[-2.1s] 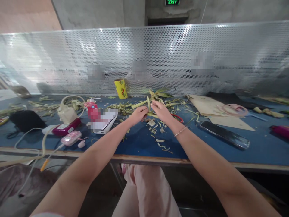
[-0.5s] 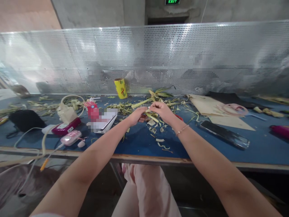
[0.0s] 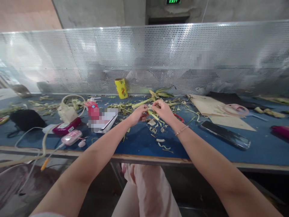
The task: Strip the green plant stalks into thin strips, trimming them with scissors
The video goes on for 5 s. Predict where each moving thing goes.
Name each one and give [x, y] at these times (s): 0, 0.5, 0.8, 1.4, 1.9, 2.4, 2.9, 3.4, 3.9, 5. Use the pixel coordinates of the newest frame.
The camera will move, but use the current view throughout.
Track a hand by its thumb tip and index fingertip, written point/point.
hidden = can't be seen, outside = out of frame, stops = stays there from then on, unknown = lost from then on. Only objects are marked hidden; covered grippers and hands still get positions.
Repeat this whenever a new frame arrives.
pale green plant strip: [151, 113] [151, 113] [150, 112] [151, 111] [151, 113] [144, 111] [145, 110] [149, 107] [151, 107] [147, 109]
left hand: [150, 110]/[147, 110] [149, 108]/[148, 108] [150, 107]/[148, 109] [149, 108]/[147, 110] [146, 107]/[145, 109] [143, 108]/[143, 108] [141, 106]/[141, 107] [142, 106]/[143, 107] [144, 106]/[144, 106] [139, 105]/[140, 106]

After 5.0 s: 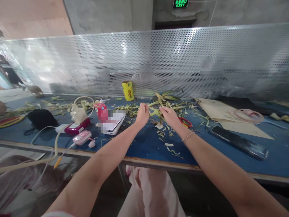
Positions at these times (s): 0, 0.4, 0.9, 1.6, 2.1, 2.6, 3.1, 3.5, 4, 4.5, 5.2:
pale green plant strip: [155, 111] [156, 112] [154, 113] [151, 109] [149, 109] [151, 110] stops
left hand: [147, 107]/[148, 108] [152, 106]/[150, 112] [154, 108]/[154, 114] [148, 103]/[147, 109] [144, 103]/[145, 107] [147, 101]/[147, 106] [147, 102]/[146, 107] [145, 102]/[145, 106] [148, 103]/[147, 105] [149, 105]/[149, 106] [147, 103]/[147, 106]
right hand: [160, 106]/[164, 115] [163, 105]/[161, 110] [158, 108]/[154, 111] [157, 106]/[152, 107] [156, 105]/[151, 107] [160, 105]/[153, 106] [158, 107]/[155, 113] [158, 108]/[155, 118] [155, 108]/[156, 115] [155, 108]/[153, 111] [155, 107]/[156, 111]

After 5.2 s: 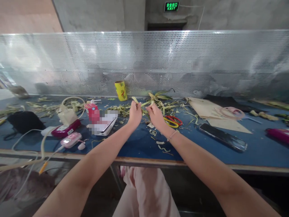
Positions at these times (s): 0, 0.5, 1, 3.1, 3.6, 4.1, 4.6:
left hand: [139, 103]/[139, 106] [139, 104]/[139, 106] [134, 101]/[133, 104] [149, 111]/[150, 107] [149, 109]/[149, 109] [147, 107]/[142, 112] [143, 105]/[138, 109]

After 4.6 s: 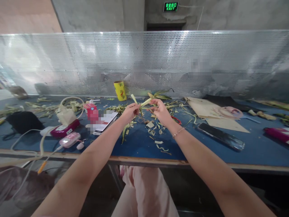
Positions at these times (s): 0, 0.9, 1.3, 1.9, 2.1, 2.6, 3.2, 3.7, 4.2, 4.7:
pale green plant strip: [141, 105] [141, 107] [145, 106] [146, 107] [144, 107] [144, 107] [148, 108] [148, 109] [148, 110] [148, 115]
left hand: [142, 105]/[137, 109] [144, 111]/[140, 114] [145, 113]/[142, 114] [146, 114]/[143, 115] [144, 111]/[141, 113] [144, 112]/[140, 113] [147, 116]/[145, 115] [148, 110]/[145, 115] stops
right hand: [152, 111]/[151, 102] [148, 109]/[147, 110] [148, 111]/[148, 111] [148, 111]/[149, 110] [148, 112]/[148, 110] [148, 112]/[147, 113] [145, 112]/[144, 113] [147, 112]/[148, 113] [149, 107]/[149, 108] [152, 103]/[146, 109]

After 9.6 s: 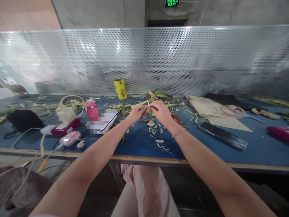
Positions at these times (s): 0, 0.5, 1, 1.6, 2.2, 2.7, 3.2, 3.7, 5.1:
left hand: [147, 107]/[146, 112] [146, 106]/[145, 111] [144, 106]/[144, 109] [149, 111]/[145, 109] [148, 115]/[147, 111] [149, 115]/[146, 109] [145, 106]/[144, 109] [142, 105]/[143, 107] [137, 100]/[137, 104]
right hand: [151, 107]/[147, 108] [151, 108]/[145, 107] [149, 112]/[143, 107] [150, 111]/[147, 105] [152, 104]/[153, 111] [151, 106]/[151, 109] [149, 107]/[150, 109] [148, 107]/[150, 109] [149, 103]/[149, 105]

